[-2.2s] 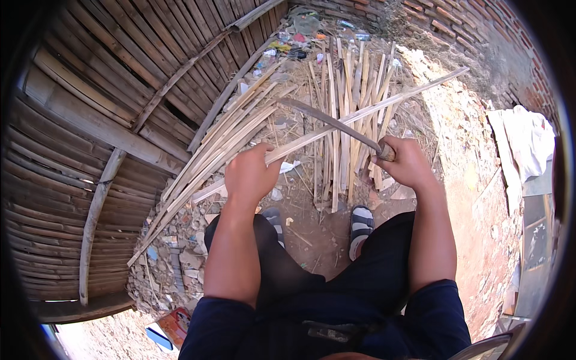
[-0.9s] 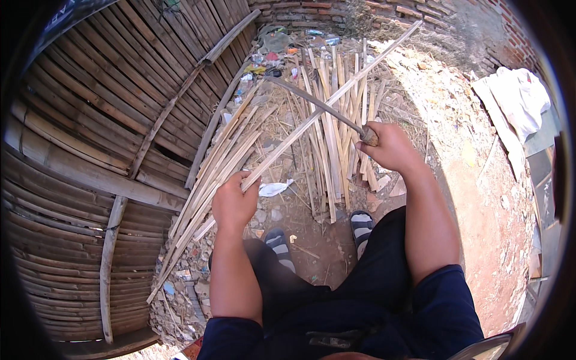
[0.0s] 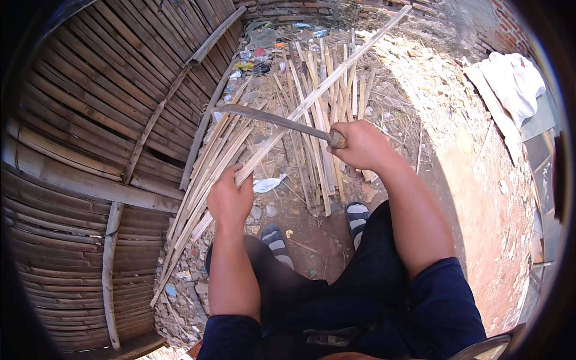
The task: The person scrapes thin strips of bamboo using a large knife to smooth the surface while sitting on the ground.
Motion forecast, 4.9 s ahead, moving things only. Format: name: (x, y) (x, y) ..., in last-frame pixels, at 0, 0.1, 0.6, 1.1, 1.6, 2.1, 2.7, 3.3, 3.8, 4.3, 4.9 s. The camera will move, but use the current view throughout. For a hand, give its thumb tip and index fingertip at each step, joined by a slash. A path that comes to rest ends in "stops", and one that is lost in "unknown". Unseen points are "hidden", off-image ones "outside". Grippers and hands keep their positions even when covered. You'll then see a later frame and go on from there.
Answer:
large knife with wooden handle: (288, 123) (276, 152) (292, 131) (293, 143) (290, 158) (294, 146) (320, 101) (333, 88) (331, 88) (334, 87) (329, 85)
long thin bamboo strip: (295, 115) (299, 122) (303, 128) (302, 123) (300, 118) (297, 113) (291, 116) (293, 114) (293, 116) (290, 110) (297, 116)
right hand: (332, 148)/(337, 138) (326, 160)/(330, 147) (339, 151)/(342, 137) (341, 157)/(348, 145) (341, 168)/(344, 154) (346, 158)/(353, 147) (356, 137)/(363, 128) (363, 128)/(369, 121) stops

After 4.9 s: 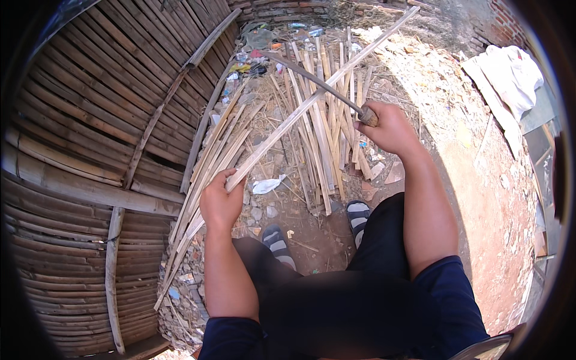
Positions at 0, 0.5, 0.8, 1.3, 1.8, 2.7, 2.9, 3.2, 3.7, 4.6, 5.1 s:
large knife with wooden handle: (324, 85) (334, 82) (292, 145) (284, 157) (283, 147) (321, 88) (286, 152) (324, 88) (320, 91) (283, 148) (294, 138)
right hand: (356, 127)/(363, 119) (360, 121)/(368, 117) (341, 153)/(345, 140) (336, 160)/(339, 149) (335, 154)/(337, 141) (354, 127)/(362, 119) (340, 159)/(340, 146) (356, 126)/(366, 119) (356, 123)/(361, 114) (337, 155)/(337, 142) (343, 149)/(346, 137)

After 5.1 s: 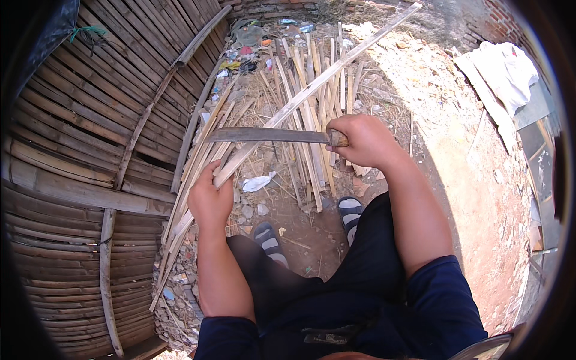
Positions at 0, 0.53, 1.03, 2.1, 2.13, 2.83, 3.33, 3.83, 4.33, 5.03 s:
large knife with wooden handle: (282, 135) (298, 99) (369, 58) (363, 53) (362, 53) (277, 118) (268, 143) (277, 138) (274, 129) (286, 117)
long thin bamboo strip: (286, 111) (289, 110) (277, 110) (299, 128) (296, 128) (262, 128) (270, 133) (278, 133) (275, 135) (264, 146)
left hand: (229, 174)/(217, 162) (231, 175)/(219, 163) (227, 178)/(214, 166) (250, 175)/(230, 148) (247, 175)/(229, 150) (227, 182)/(213, 168) (236, 181)/(224, 172) (242, 180)/(227, 168) stops
right hand: (332, 146)/(336, 133) (336, 133)/(340, 120) (354, 101)/(355, 99) (343, 112)/(340, 100) (343, 112)/(341, 100) (319, 140)/(323, 124) (318, 149)/(322, 135) (328, 150)/(331, 138) (322, 149)/(328, 138) (326, 146)/(333, 133)

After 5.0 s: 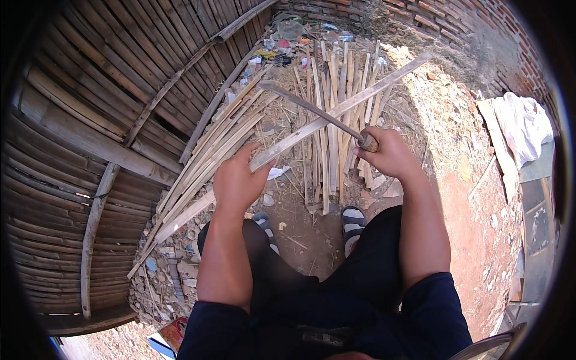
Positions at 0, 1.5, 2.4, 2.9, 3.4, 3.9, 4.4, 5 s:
large knife with wooden handle: (324, 115) (323, 117) (326, 114) (327, 115) (331, 112) (312, 130) (320, 122) (319, 124)

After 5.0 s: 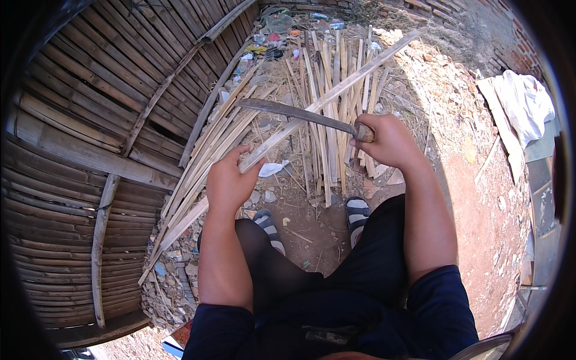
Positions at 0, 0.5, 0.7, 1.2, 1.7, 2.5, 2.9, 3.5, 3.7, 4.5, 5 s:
large knife with wooden handle: (310, 116) (309, 117) (314, 110) (333, 93) (344, 84) (316, 113) (345, 88) (348, 83) (305, 123) (292, 147) (305, 125)
long thin bamboo strip: (291, 127) (290, 128) (289, 126) (290, 129) (286, 126) (286, 125) (276, 125) (277, 123) (287, 127) stops
left hand: (263, 163)/(246, 149) (262, 163)/(247, 150) (262, 163)/(246, 150) (262, 162)/(245, 147) (259, 162)/(242, 149) (259, 161)/(242, 149) (250, 160)/(233, 147) (251, 159)/(234, 147) (259, 161)/(240, 147) stops
right hand: (354, 143)/(360, 128) (353, 143)/(358, 128) (356, 142)/(362, 128) (360, 134)/(370, 125) (372, 126)/(381, 118) (359, 144)/(367, 133) (362, 129)/(370, 120) (367, 126)/(376, 118) (352, 150)/(357, 136) (346, 157)/(350, 143) (352, 150)/(356, 136)

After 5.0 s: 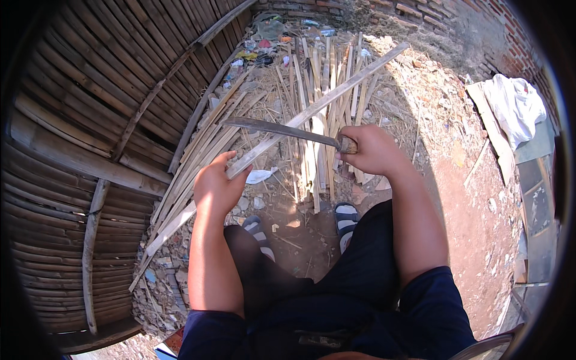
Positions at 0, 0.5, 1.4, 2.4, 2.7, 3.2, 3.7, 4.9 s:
large knife with wooden handle: (294, 132) (331, 93) (278, 154) (313, 118) (296, 131) (309, 119) (326, 98) (311, 111)
right hand: (341, 157)/(344, 143) (360, 133)/(368, 124) (331, 165)/(335, 151) (356, 147)/(360, 130) (346, 155)/(350, 140) (350, 148)/(358, 134) (348, 139)/(357, 130) (351, 142)/(358, 131)

